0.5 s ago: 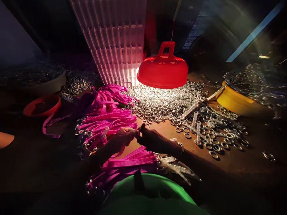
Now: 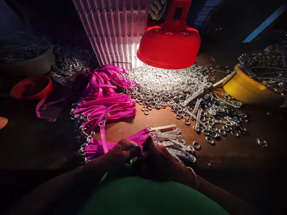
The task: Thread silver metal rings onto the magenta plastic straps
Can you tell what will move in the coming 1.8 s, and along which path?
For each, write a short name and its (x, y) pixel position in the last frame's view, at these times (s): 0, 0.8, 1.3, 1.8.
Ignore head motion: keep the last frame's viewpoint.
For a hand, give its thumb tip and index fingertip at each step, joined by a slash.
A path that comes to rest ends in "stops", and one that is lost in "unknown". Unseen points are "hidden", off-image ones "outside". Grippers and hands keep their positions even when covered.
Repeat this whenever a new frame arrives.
magenta strap with metal clasp: (105, 147) (108, 149) (122, 145) hidden
left hand: (143, 148)/(135, 159) (141, 155)/(133, 156) unknown
right hand: (140, 161)/(142, 153) (141, 154)/(140, 155) (148, 151)/(152, 144) (185, 117)/(182, 114)

